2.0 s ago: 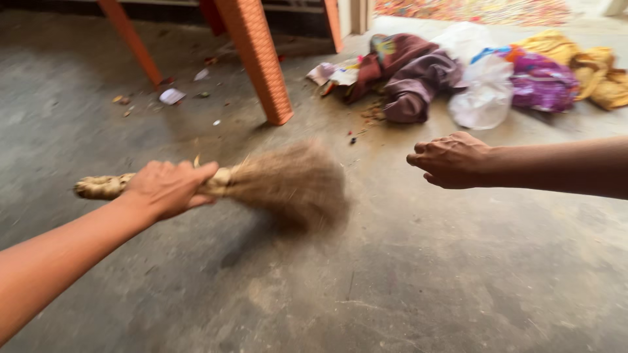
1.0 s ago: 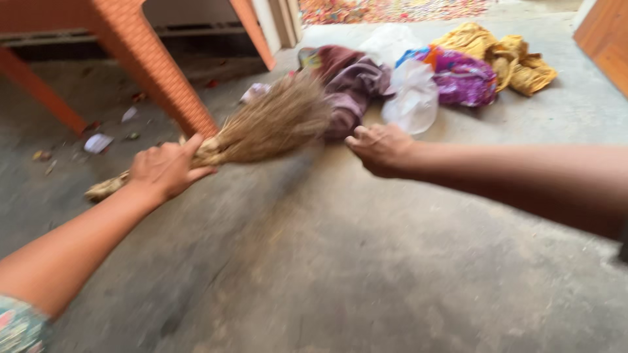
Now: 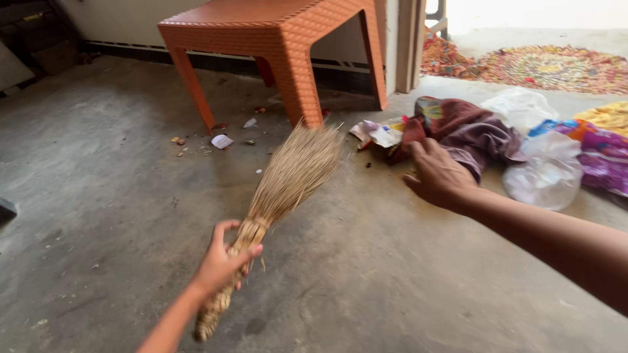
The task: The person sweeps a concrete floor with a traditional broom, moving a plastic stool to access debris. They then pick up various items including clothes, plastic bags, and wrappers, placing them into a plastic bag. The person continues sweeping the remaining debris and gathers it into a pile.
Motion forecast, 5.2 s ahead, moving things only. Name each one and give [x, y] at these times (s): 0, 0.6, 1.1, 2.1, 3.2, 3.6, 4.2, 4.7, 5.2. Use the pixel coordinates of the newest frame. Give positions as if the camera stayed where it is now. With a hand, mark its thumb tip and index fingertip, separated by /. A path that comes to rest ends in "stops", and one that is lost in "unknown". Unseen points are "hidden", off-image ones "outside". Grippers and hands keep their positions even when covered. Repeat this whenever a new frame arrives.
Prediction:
straw hand broom: [265, 211] [134, 203] [116, 211] [151, 178] hidden hidden [154, 144] [154, 144] [110, 156]
small coin: hidden hidden hidden [262, 152] hidden hidden hidden outside outside
left hand: [260, 248]/[239, 224] [156, 207]/[160, 213] [116, 233]/[111, 236] [161, 178]/[149, 187] [163, 75]/[150, 62] [145, 31]/[133, 15] [171, 93]/[150, 83] [154, 168]/[134, 166] [129, 175]/[111, 174]
right hand: [404, 181]/[415, 154] [320, 148]/[310, 125] [232, 174]/[227, 168] [253, 174]/[254, 167] [183, 18]/[179, 16] [285, 19]/[290, 21] outside [207, 43]/[177, 24] [188, 34]/[166, 20]

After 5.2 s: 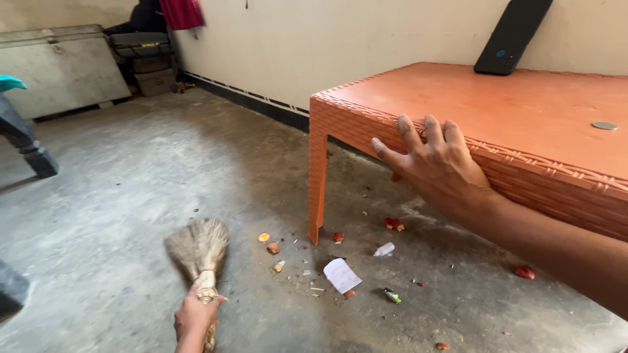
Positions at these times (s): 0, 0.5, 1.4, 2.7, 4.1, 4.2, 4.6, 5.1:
straw hand broom: [204, 270] [340, 315] [342, 229] [442, 245] [307, 328] [350, 334] [336, 289] [337, 337]
white paper scrap: [341, 276] [515, 340] [579, 343] stops
left hand: [221, 298]/[196, 287] [315, 322]/[301, 294] [339, 262]/[326, 239] [420, 262]/[416, 242] [331, 289]/[315, 268] [381, 283]/[367, 259] [333, 345]/[318, 320] outside
right hand: [407, 165]/[377, 139] [409, 166]/[379, 144] [400, 326]/[389, 271] [414, 350]/[403, 284] [419, 326]/[417, 303] [419, 325]/[418, 302] [440, 301]/[447, 281] [423, 336]/[425, 298]

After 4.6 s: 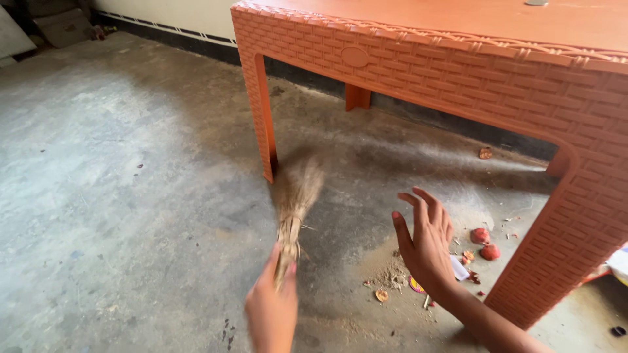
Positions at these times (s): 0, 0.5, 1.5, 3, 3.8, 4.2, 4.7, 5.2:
straw hand broom: [291, 216] [284, 258] [329, 320] hidden outside stops
orange plastic stool: [451, 69] [451, 69] [451, 69] [451, 69] [438, 37] [434, 26] [425, 30] [411, 22]
left hand: [292, 267]/[277, 246] [269, 337]/[251, 304] outside outside [546, 189]/[555, 183] [537, 178]/[534, 174] [528, 169]/[528, 150] [499, 155]/[517, 140]
right hand: [396, 216]/[404, 196] [378, 249]/[381, 214] [354, 248]/[354, 220] outside outside/[594, 28] outside/[577, 16] outside/[559, 6] outside

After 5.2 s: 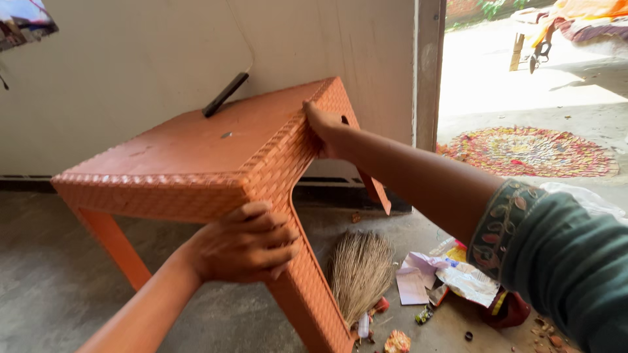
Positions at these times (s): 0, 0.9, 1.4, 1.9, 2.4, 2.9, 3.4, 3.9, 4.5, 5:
straw hand broom: [357, 284] [357, 284] [357, 284] [357, 284] [357, 284] [357, 284] [386, 331] [381, 253] [432, 266] [371, 315]
orange plastic stool: [216, 172] [204, 182] [203, 170] [187, 160] [173, 182] [194, 175] [198, 200] stops
black smartphone: [226, 94] [213, 111] [211, 97] [201, 94] [181, 112] [203, 109] [200, 115] [197, 122] stops
left hand: [285, 262]/[290, 248] [266, 268]/[268, 257] outside/[342, 328] [282, 320]/[292, 311] [258, 325]/[273, 316] [274, 315]/[280, 309] outside/[334, 317] [349, 278]/[332, 270] [390, 303]/[377, 291] outside/[320, 343]
right hand: [306, 101]/[309, 121] [254, 137]/[273, 150] [268, 130]/[310, 128] [253, 123]/[277, 134] [238, 153]/[271, 146] [282, 181]/[286, 171] [416, 274]/[404, 250] [440, 249]/[428, 228] [454, 291]/[435, 271] [438, 332]/[426, 316]

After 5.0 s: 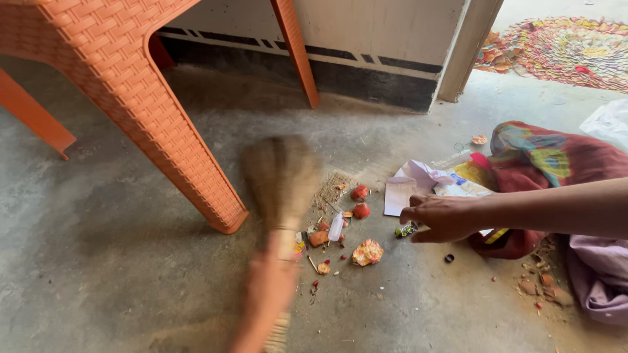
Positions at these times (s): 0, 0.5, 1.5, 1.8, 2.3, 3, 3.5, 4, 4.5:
straw hand broom: [283, 216] [340, 199] [339, 324] [345, 325] [408, 301] [382, 259] [361, 232] [366, 306] [528, 295]
small clear plastic bottle: [337, 227] [436, 267] [523, 289] stops
small dark hair clip: hidden hidden [344, 265] [344, 265] [303, 195] outside outside hidden hidden
left hand: [296, 256]/[281, 231] [340, 248]/[323, 223] [221, 199]/[216, 206] [335, 220]/[337, 214] [378, 214]/[374, 211] outside outside [297, 65]/[304, 62] [448, 124]/[459, 123]
right hand: [410, 242]/[402, 225] [424, 213]/[422, 213] outside/[409, 334] outside/[418, 329] [446, 333]/[450, 302] [407, 291]/[413, 255] [391, 271]/[399, 240] [427, 332]/[424, 294] outside

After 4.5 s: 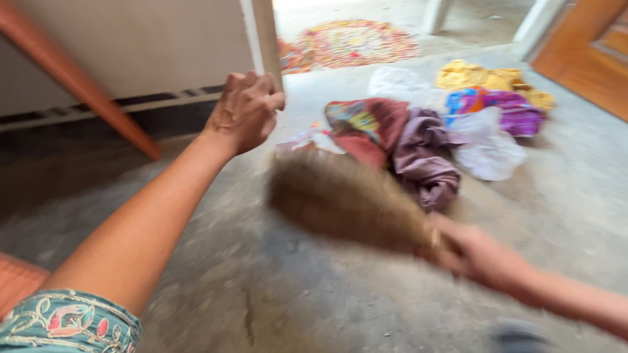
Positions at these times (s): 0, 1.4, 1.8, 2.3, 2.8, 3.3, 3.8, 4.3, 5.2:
straw hand broom: [373, 211] [454, 211] [436, 182] [522, 111] outside outside [575, 119] [569, 82] [569, 82]
yellow cloth: [491, 80] [491, 80] [491, 80] [491, 80] [491, 80] [491, 80] [491, 80] [491, 80] [456, 75]
left hand: [272, 115]/[279, 111] [365, 152]/[364, 139] [378, 174]/[402, 157] [462, 146]/[459, 115] [574, 129]/[578, 115] [526, 111]/[524, 110] [462, 118]/[461, 118] [422, 101]/[429, 81] [447, 82]/[449, 60]
right hand: [426, 256]/[420, 235] [574, 117]/[574, 102] outside [560, 161]/[535, 191] [627, 123]/outside outside [562, 134]/[555, 128] [567, 125]/[579, 114] [475, 67]/[474, 66]

